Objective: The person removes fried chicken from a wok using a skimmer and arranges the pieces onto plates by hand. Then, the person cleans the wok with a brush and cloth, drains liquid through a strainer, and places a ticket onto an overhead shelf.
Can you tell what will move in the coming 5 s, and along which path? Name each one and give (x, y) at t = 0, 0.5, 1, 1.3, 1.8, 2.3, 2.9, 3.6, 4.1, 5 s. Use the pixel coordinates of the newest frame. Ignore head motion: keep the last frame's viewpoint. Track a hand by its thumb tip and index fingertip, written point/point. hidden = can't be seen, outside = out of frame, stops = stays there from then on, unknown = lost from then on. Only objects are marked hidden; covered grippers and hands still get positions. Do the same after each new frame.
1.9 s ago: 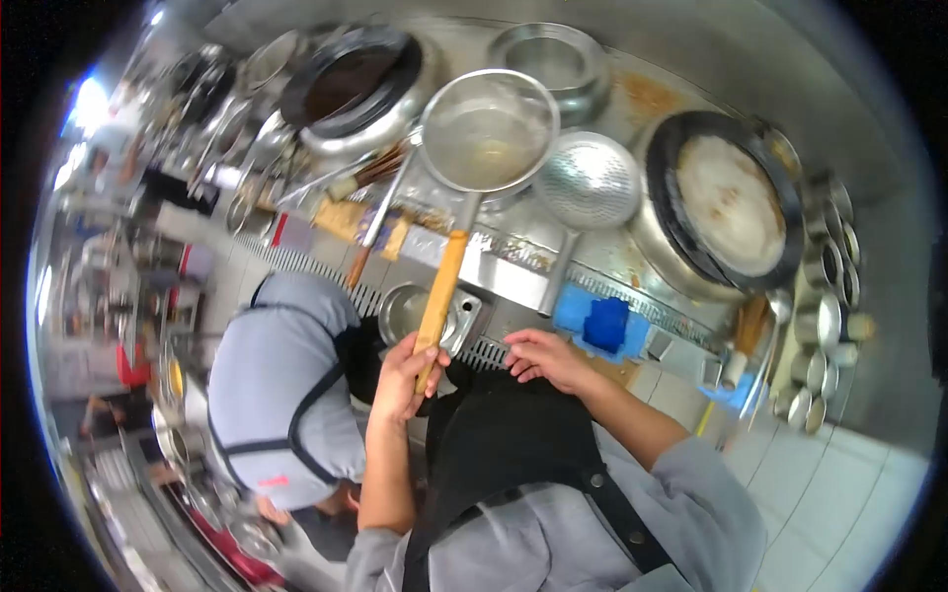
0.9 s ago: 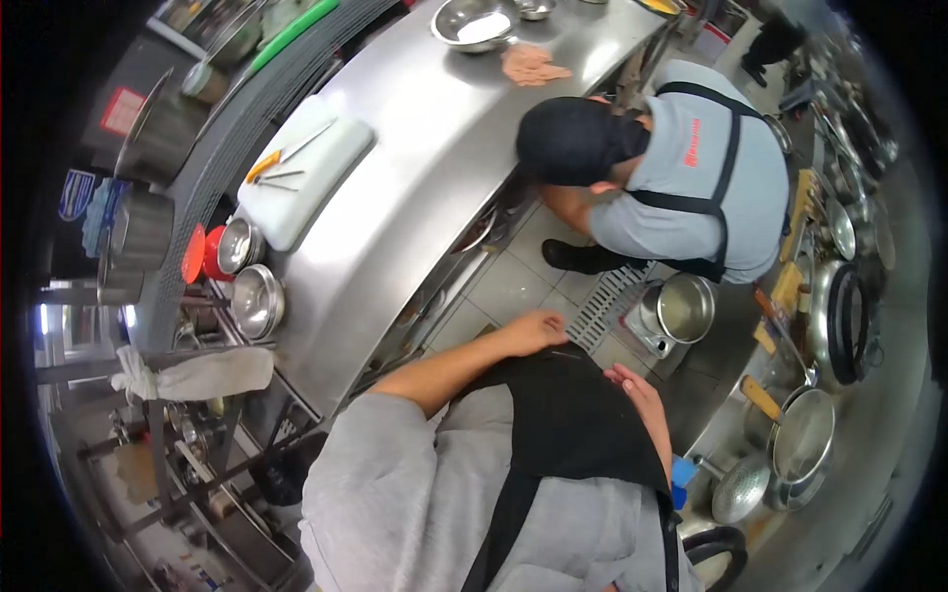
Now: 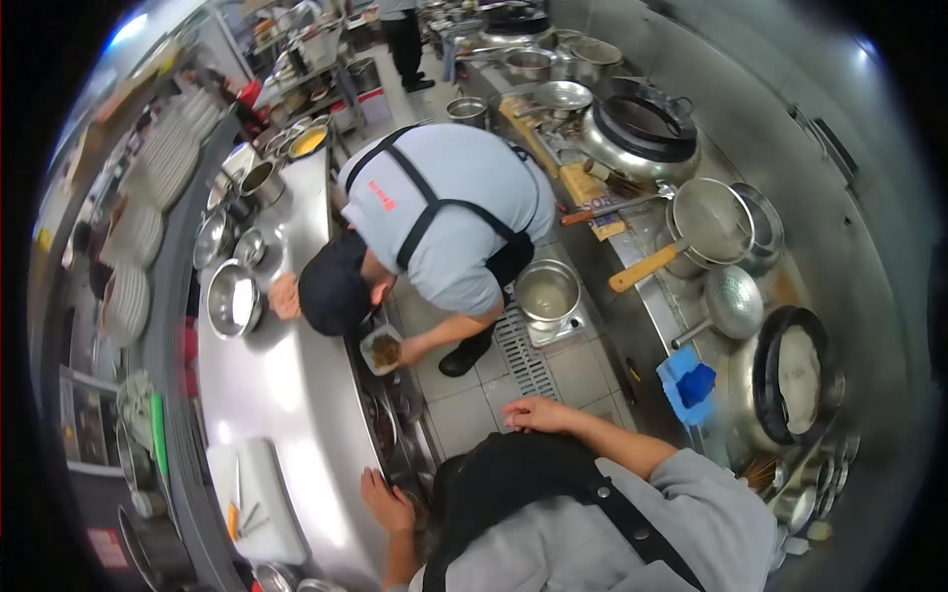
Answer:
fine mesh strainer with metal handle: (594, 50) (594, 50) (594, 50) (594, 50) (594, 50) (594, 50) (594, 50) (666, 65) (702, 213) (709, 226)
left hand: (392, 490)/(372, 471) (463, 447)/(456, 445) (457, 397)/(472, 398) (466, 359)/(464, 367) (427, 285)/(431, 285) (403, 227)/(401, 230) (397, 157)/(397, 157) (411, 131)/(414, 133) (441, 136)/(445, 138) (488, 254)/(490, 263)
right hand: (506, 422)/(500, 413) (541, 388)/(535, 385) (518, 382)/(515, 378) (505, 348)/(500, 346) (500, 227)/(494, 230) (515, 109)/(511, 113) (565, 57)/(565, 64) (587, 75)/(587, 77) (626, 204)/(624, 208) (449, 333)/(449, 344)

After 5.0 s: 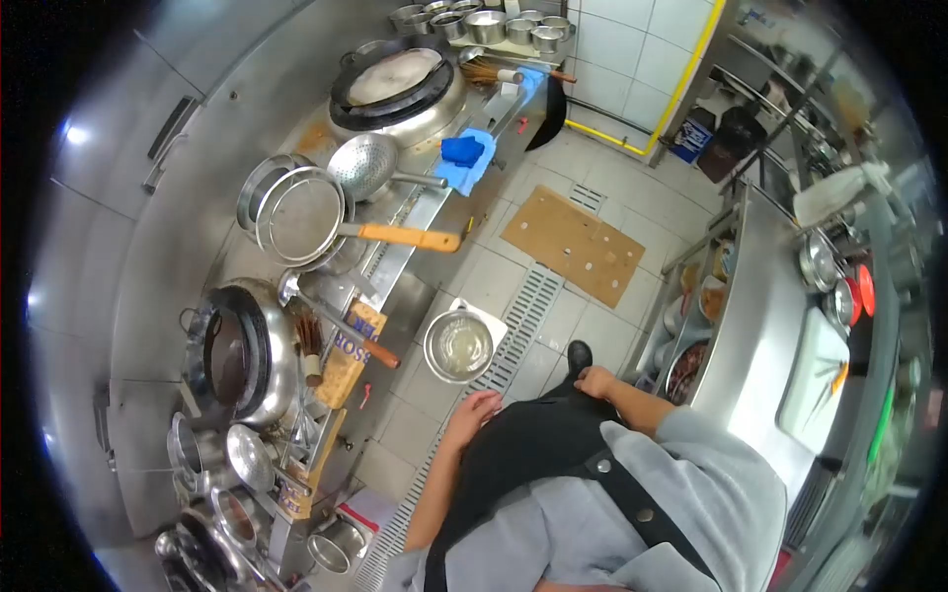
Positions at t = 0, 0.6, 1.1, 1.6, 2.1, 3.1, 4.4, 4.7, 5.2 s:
dark blue cloth: (462, 151) (462, 151) (460, 144) (478, 98) (505, 96) (638, 391) (399, 587) outside outside
long wooden chopstick: (521, 61) (521, 61) (521, 61) (521, 61) (541, 41) (441, 395) (341, 547) outside outside
left hand: (488, 396)/(491, 391) (490, 156)/(480, 170) (461, 139)/(444, 152) (468, 90)/(464, 100) (501, 89)/(489, 98) (640, 406)/(629, 405) (392, 591)/outside outside outside
right hand: (570, 383)/(575, 377) (654, 257)/(652, 259) (614, 125)/(614, 127) (542, 55)/(540, 49) (556, 37)/(549, 37) (505, 382)/(497, 395) (366, 575)/(356, 572) outside outside

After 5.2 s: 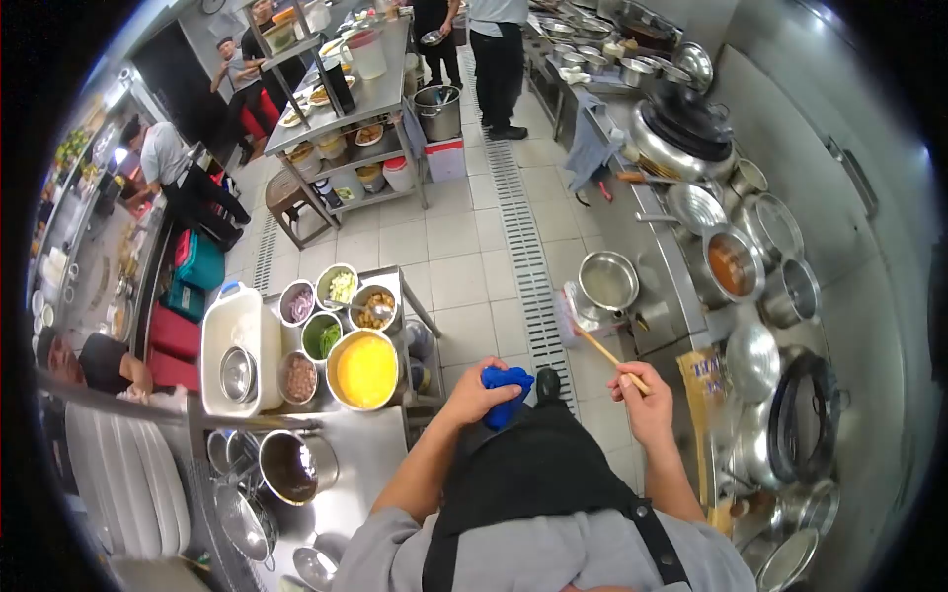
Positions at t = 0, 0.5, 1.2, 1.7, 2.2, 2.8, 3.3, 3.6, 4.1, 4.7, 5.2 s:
dark blue cloth: (507, 394) (483, 250) (406, 141) (419, 122) (420, 106) (457, 169) (501, 330) (539, 474) outside outside outside
long wooden chopstick: (610, 358) (538, 148) (463, 61) (425, 82) hidden hidden hidden hidden hidden hidden hidden
left hand: (516, 392)/(504, 378) (488, 241)/(473, 244) (410, 138)/(400, 141) (422, 118)/(413, 127) (419, 103)/(411, 113) (460, 171)/(443, 203) (510, 338)/(508, 356) (558, 475)/(545, 489) outside outside outside
right hand: (621, 378)/(616, 369) (557, 157)/(550, 154) (471, 62)/(467, 61) (427, 85)/(425, 86) (431, 111)/(428, 117) (464, 161)/(459, 173) (505, 320)/(510, 336) (535, 473)/(543, 484) outside outside outside

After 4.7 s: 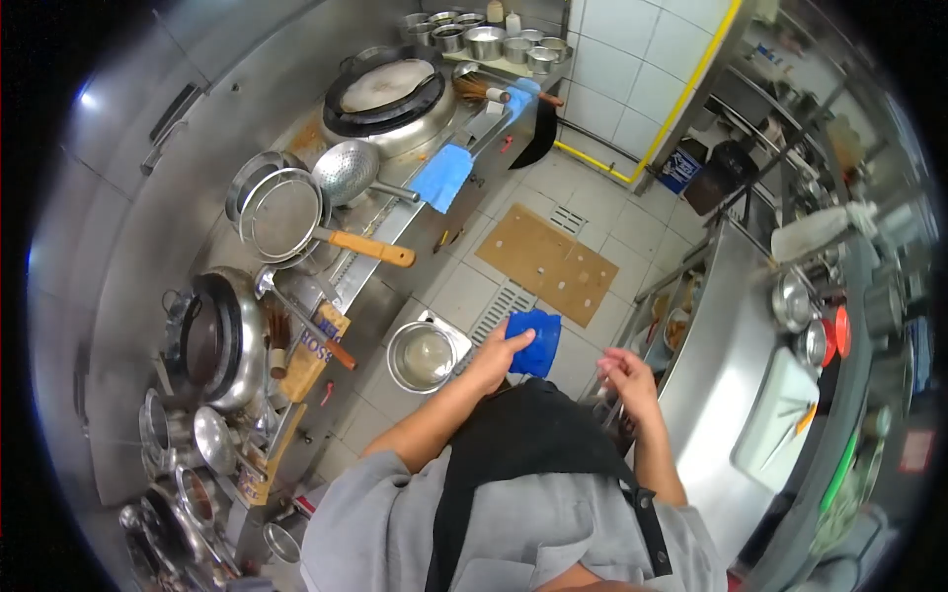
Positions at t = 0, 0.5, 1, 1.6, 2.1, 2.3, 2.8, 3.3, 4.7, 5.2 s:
dark blue cloth: (535, 342) (518, 172) (433, 87) (426, 71) (429, 79) (432, 79) (411, 101) (388, 138) (361, 144) (351, 137)
black wok: (387, 87) (387, 87) (387, 87) (383, 78) (385, 83) (388, 81) (379, 95) (356, 129) (334, 134) (328, 126)
long steel ladle with wooden grip: (507, 83) (507, 83) (507, 83) (461, 46) (386, 37) (387, 31) (388, 35) (357, 54) (318, 68) (310, 62)
left hand: (528, 331)/(531, 321) (514, 156)/(511, 161) (409, 92)/(427, 92) (420, 73)/(423, 76) (424, 84)/(425, 85) (425, 83)/(426, 84) (405, 102)/(406, 105) (379, 140)/(380, 141) (348, 152)/(353, 147) (339, 145)/(343, 139)
right hand: (602, 366)/(601, 353) (591, 166)/(587, 161) (550, 91)/(552, 84) (501, 50)/(506, 50) (429, 15)/(423, 15) (434, 11)/(426, 11) (441, 18)/(430, 19) (417, 35)/(405, 33) (373, 38)/(359, 38) (363, 30)/(347, 32)

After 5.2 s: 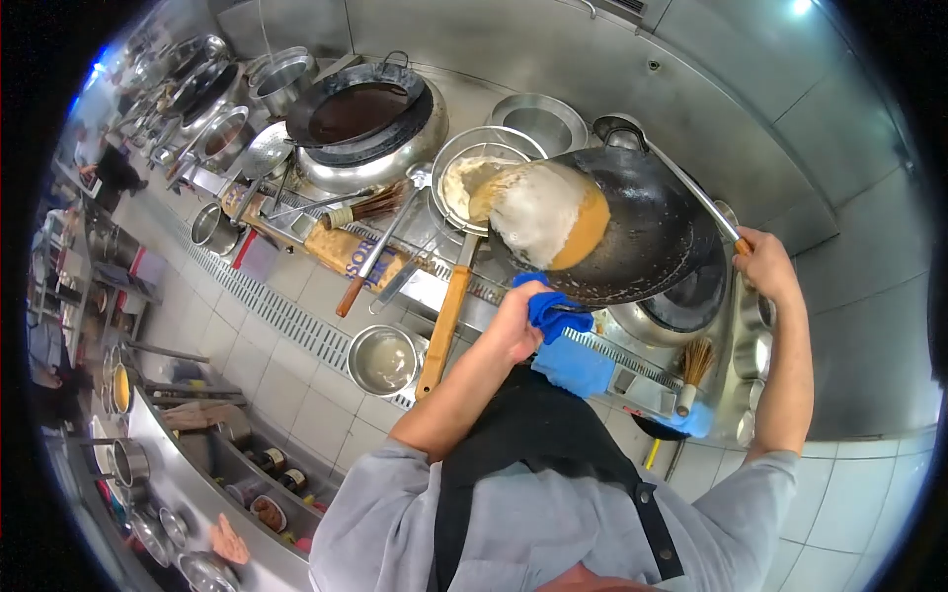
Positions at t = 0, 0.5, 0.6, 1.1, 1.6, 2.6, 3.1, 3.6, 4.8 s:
fine mesh strainer with metal handle: (480, 184) (480, 184) (480, 184) (480, 184) (480, 184) (480, 184) (480, 184) (480, 184) (501, 181)
dark blue cloth: (552, 309) (559, 298) (559, 294) (558, 285) (561, 278) (676, 328) (589, 363) (572, 363) (572, 363)
black wok: (604, 226) (605, 212) (603, 207) (602, 196) (606, 171) (683, 265) (681, 255) stops
long steel ladle with wooden grip: (686, 179) (681, 150) (678, 149) (663, 125) (646, 86) (706, 324) (699, 315) stops
left hand: (545, 287)/(554, 291) (547, 273)/(562, 277) (546, 270)/(561, 275) (541, 260)/(556, 261) (542, 254)/(569, 247) (678, 313)/(678, 315) (595, 358)/(581, 346) (528, 331)/(499, 297) (465, 326)/(477, 333)
right hand: (736, 261)/(733, 233) (739, 224)/(732, 205) (741, 218)/(733, 198) (731, 174)/(725, 167) (713, 115)/(709, 111) (695, 402)/(694, 398) (707, 393)/(707, 383) (705, 375)/(711, 361) (471, 310)/(461, 312)

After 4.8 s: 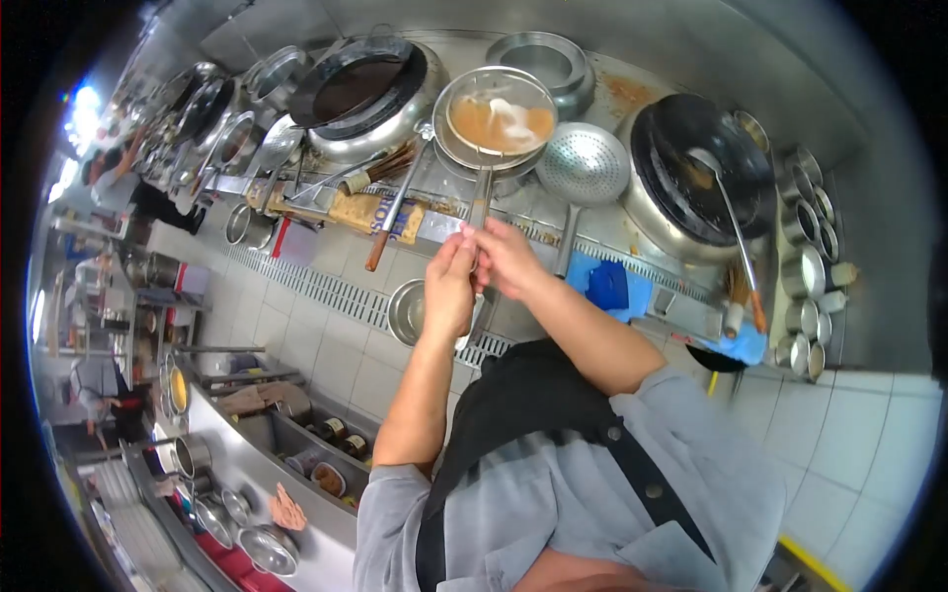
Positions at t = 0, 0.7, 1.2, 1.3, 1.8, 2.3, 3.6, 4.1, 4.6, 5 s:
large mesh strainer with wooden handle: (487, 130) (492, 122) (480, 98) (477, 96) (451, 63) (441, 19) (423, 118) (294, 87) (233, 95) (274, 70)
fine mesh strainer with metal handle: (501, 114) (613, 52) (620, 68) (629, 55) (633, 42) (643, 45) (407, 119) (285, 89) (227, 100) (266, 75)
left hand: (462, 242)/(477, 248) (476, 275)/(478, 270) (471, 280)/(471, 273) (464, 278)/(465, 272) (425, 239)/(428, 233) (435, 114)/(428, 113) (333, 325)/(337, 319) (204, 268)/(212, 264) (191, 172)/(194, 173) (217, 127)/(223, 126)
right hand: (469, 228)/(463, 233) (611, 109)/(614, 113) (619, 112)/(621, 113) (611, 115)/(614, 115) (604, 139)/(615, 128) (615, 154)/(623, 139) (379, 247)/(378, 250) (367, 240)/(367, 237) (335, 283)/(335, 280) (358, 330)/(364, 331)

